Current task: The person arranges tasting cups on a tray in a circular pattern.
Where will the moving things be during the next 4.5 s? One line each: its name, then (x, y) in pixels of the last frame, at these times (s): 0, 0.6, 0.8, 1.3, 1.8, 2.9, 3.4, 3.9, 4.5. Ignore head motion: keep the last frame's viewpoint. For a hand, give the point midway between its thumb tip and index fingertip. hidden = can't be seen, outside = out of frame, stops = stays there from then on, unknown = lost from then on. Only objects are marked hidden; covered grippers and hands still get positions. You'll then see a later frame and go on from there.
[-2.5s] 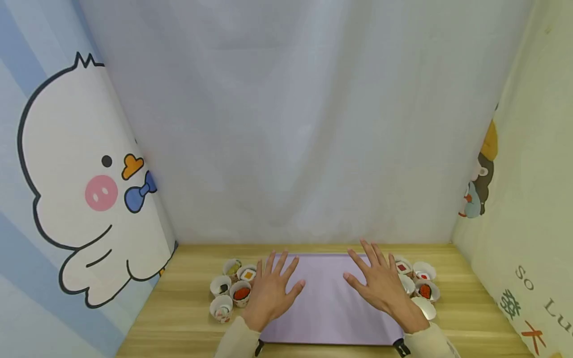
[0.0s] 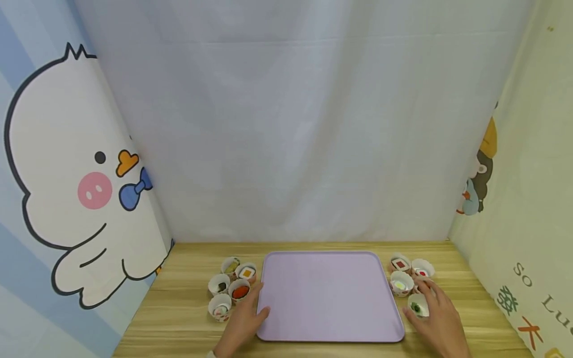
white cup with dark green garnish: (419, 306) (419, 306) (419, 306) (419, 306) (421, 307) (421, 309) (422, 299) (415, 286) (396, 269)
right hand: (399, 288) (404, 289) (409, 290) (414, 292) (409, 295) (407, 298) (409, 289) (402, 278) (385, 261)

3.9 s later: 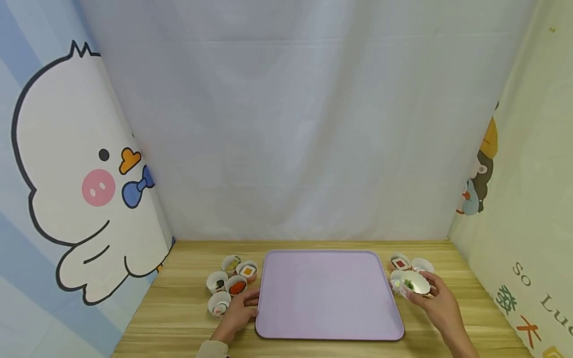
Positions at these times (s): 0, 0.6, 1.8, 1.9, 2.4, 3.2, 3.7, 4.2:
white cup with dark green garnish: (415, 284) (396, 267) (341, 250) (339, 250) (328, 253) (323, 258) stops
right hand: (402, 277) (385, 260) (334, 245) (332, 245) (323, 247) (318, 253) (322, 250) (330, 243)

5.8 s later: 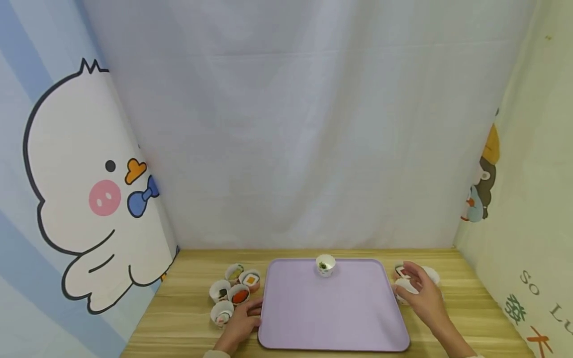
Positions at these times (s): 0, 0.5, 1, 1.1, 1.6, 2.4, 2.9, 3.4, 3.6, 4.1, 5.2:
cup with red roe sushi: (430, 298) (430, 298) (430, 298) (430, 298) (430, 298) (430, 297) (430, 296) (435, 298) (438, 297) (434, 285) (401, 264)
right hand: (388, 267) (412, 271) (427, 278) (428, 279) (425, 286) (417, 288) (416, 288) (419, 288) (422, 286) (418, 276) (387, 258)

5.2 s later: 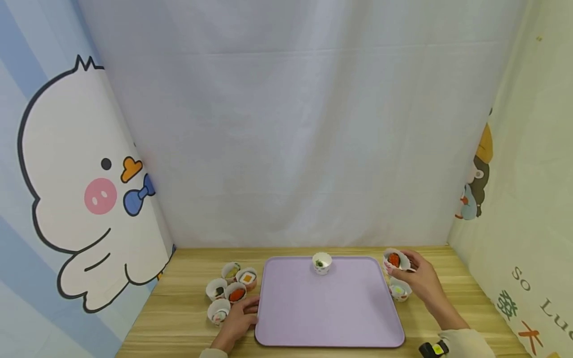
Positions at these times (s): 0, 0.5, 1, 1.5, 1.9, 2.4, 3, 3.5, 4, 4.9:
cup with red roe sushi: (397, 262) (375, 258) (358, 258) (350, 262) (348, 266) (344, 268) stops
right hand: (382, 255) (364, 253) (349, 253) (340, 256) (340, 260) (336, 262) (334, 262) (336, 258) (336, 255) (349, 257)

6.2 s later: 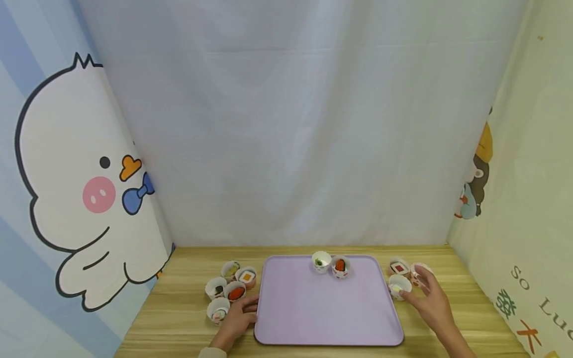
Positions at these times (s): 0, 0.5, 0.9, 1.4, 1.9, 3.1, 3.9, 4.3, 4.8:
white cup with pale green food: (399, 287) (399, 287) (399, 287) (399, 286) (399, 286) (413, 282) (405, 269) (387, 267) (367, 271)
right hand: (396, 272) (397, 278) (396, 280) (392, 279) (387, 278) (401, 273) (393, 259) (375, 260) (357, 263)

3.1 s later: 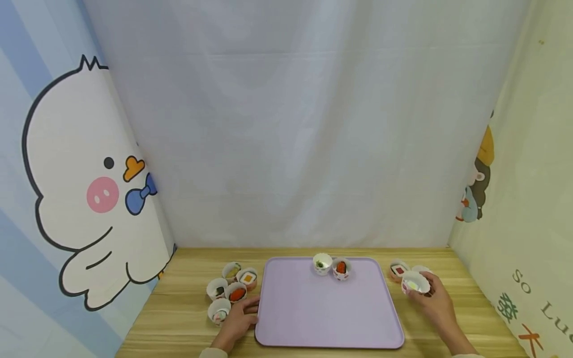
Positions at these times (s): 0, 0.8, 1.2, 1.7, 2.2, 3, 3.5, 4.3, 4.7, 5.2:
white cup with pale green food: (415, 284) (406, 271) (388, 269) (368, 273) (360, 276) (358, 281) stops
right hand: (402, 276) (394, 261) (376, 262) (358, 265) (352, 270) (351, 274) (350, 275) (352, 271) (356, 266) (373, 255)

